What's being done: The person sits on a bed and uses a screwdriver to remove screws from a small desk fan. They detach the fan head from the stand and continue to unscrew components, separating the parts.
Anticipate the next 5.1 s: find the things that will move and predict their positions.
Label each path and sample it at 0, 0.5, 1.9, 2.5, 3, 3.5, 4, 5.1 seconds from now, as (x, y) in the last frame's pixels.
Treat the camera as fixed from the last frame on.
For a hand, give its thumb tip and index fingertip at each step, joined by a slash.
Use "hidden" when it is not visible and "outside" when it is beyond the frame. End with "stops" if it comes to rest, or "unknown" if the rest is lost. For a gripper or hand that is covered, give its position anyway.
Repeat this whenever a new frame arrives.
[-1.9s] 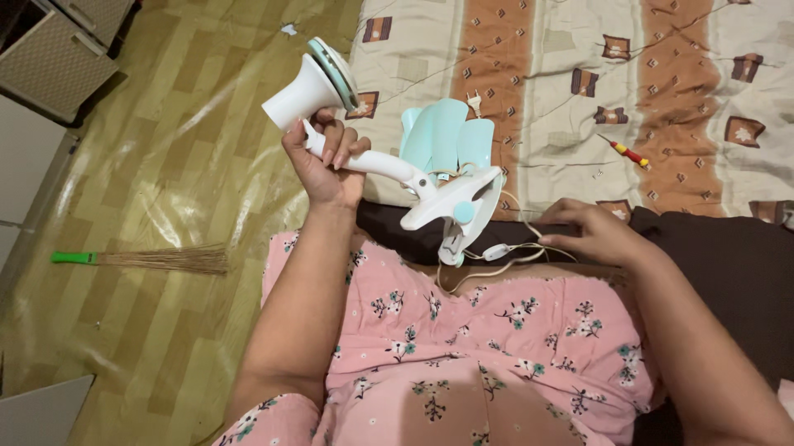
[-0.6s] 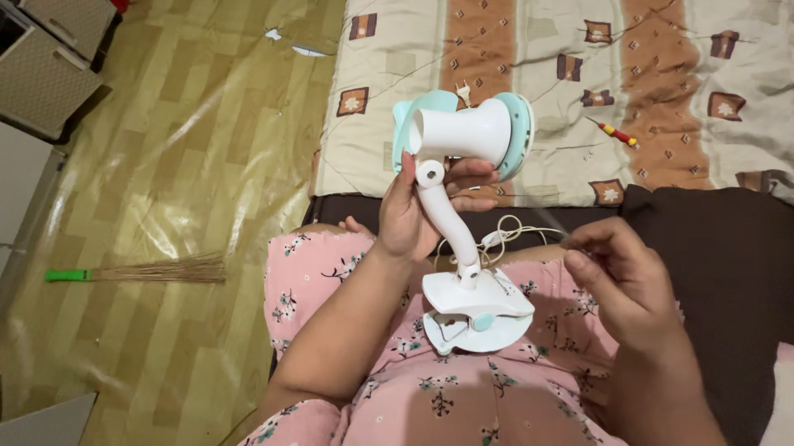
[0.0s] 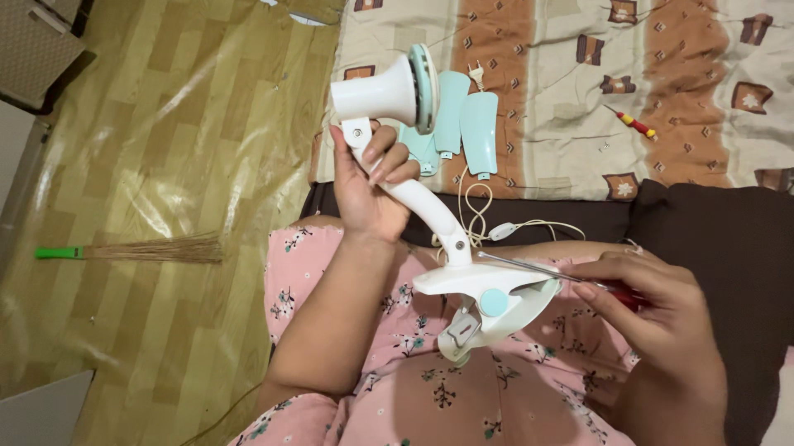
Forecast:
white and mint clip-on desk fan: (414, 197) (415, 204) (429, 202) (477, 199) (483, 189) (413, 170) (417, 159) (414, 157)
long red-handled screwdriver: (567, 278) (552, 277) (542, 270) (556, 257) (570, 261) (536, 215) (517, 219) (487, 221)
left hand: (331, 127)/(367, 131) (316, 139)/(366, 139) (349, 146)/(399, 150) (497, 185)/(488, 171) (515, 206)/(511, 223) (447, 188)/(468, 166) (439, 175)/(472, 171) (427, 167)/(468, 144)
right hand: (582, 291)/(576, 273) (568, 290)/(571, 277) (546, 285)/(552, 270) (554, 266)/(569, 266) (565, 249)/(555, 271) (543, 228)/(531, 222) (562, 241)/(542, 206) (536, 230)/(530, 198)

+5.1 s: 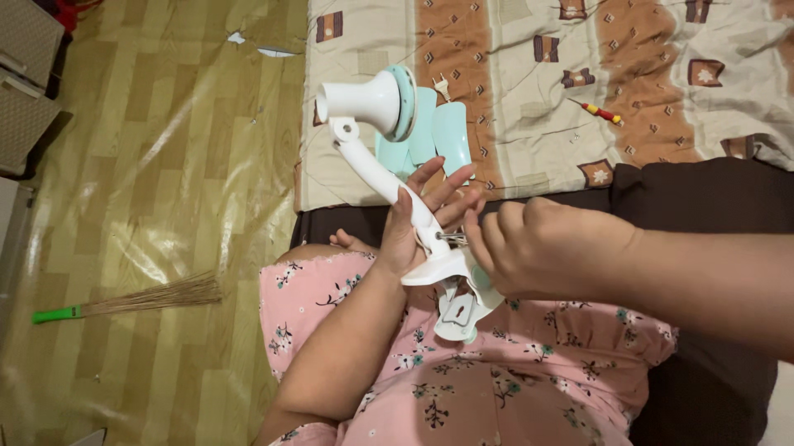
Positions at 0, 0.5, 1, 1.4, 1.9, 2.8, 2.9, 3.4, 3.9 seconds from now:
white and mint clip-on desk fan: (385, 183) (369, 189) (387, 188) (396, 208) (387, 203) (370, 205) (373, 206) (377, 205) (389, 206)
long red-handled screwdriver: (464, 238) (488, 241) (501, 240) (507, 252) (505, 247) (508, 250) (507, 249) (513, 257) (499, 249)
left hand: (398, 192)/(437, 163) (413, 212)/(430, 170) (439, 210)/(455, 173) (457, 230)/(472, 197) (447, 228)/(460, 190) (431, 230)/(442, 191) (435, 232)/(448, 195) (438, 230)/(450, 192) (444, 229)/(457, 191)
right hand: (512, 241)/(501, 211) (492, 249)/(496, 262) (533, 264)/(523, 248) (516, 264)/(525, 273) (539, 268)/(528, 249) (521, 261)/(525, 277) (517, 261)/(510, 262) (545, 265)/(527, 251) (555, 266)/(533, 238)

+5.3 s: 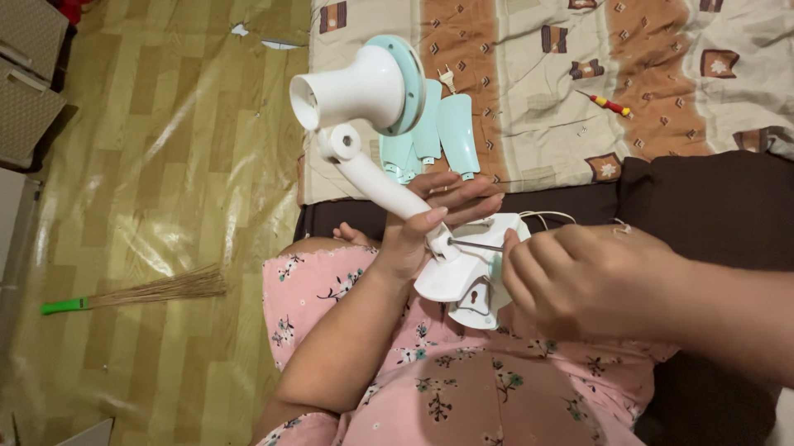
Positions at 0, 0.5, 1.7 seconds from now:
white and mint clip-on desk fan: (383, 191) (364, 186) (382, 171)
long red-handled screwdriver: (500, 249) (530, 219) (522, 196)
left hand: (441, 214)/(453, 177) (425, 201)/(429, 161) (426, 175)/(439, 153)
right hand: (535, 269)/(533, 234) (527, 227)/(527, 209) (589, 135)/(577, 142)

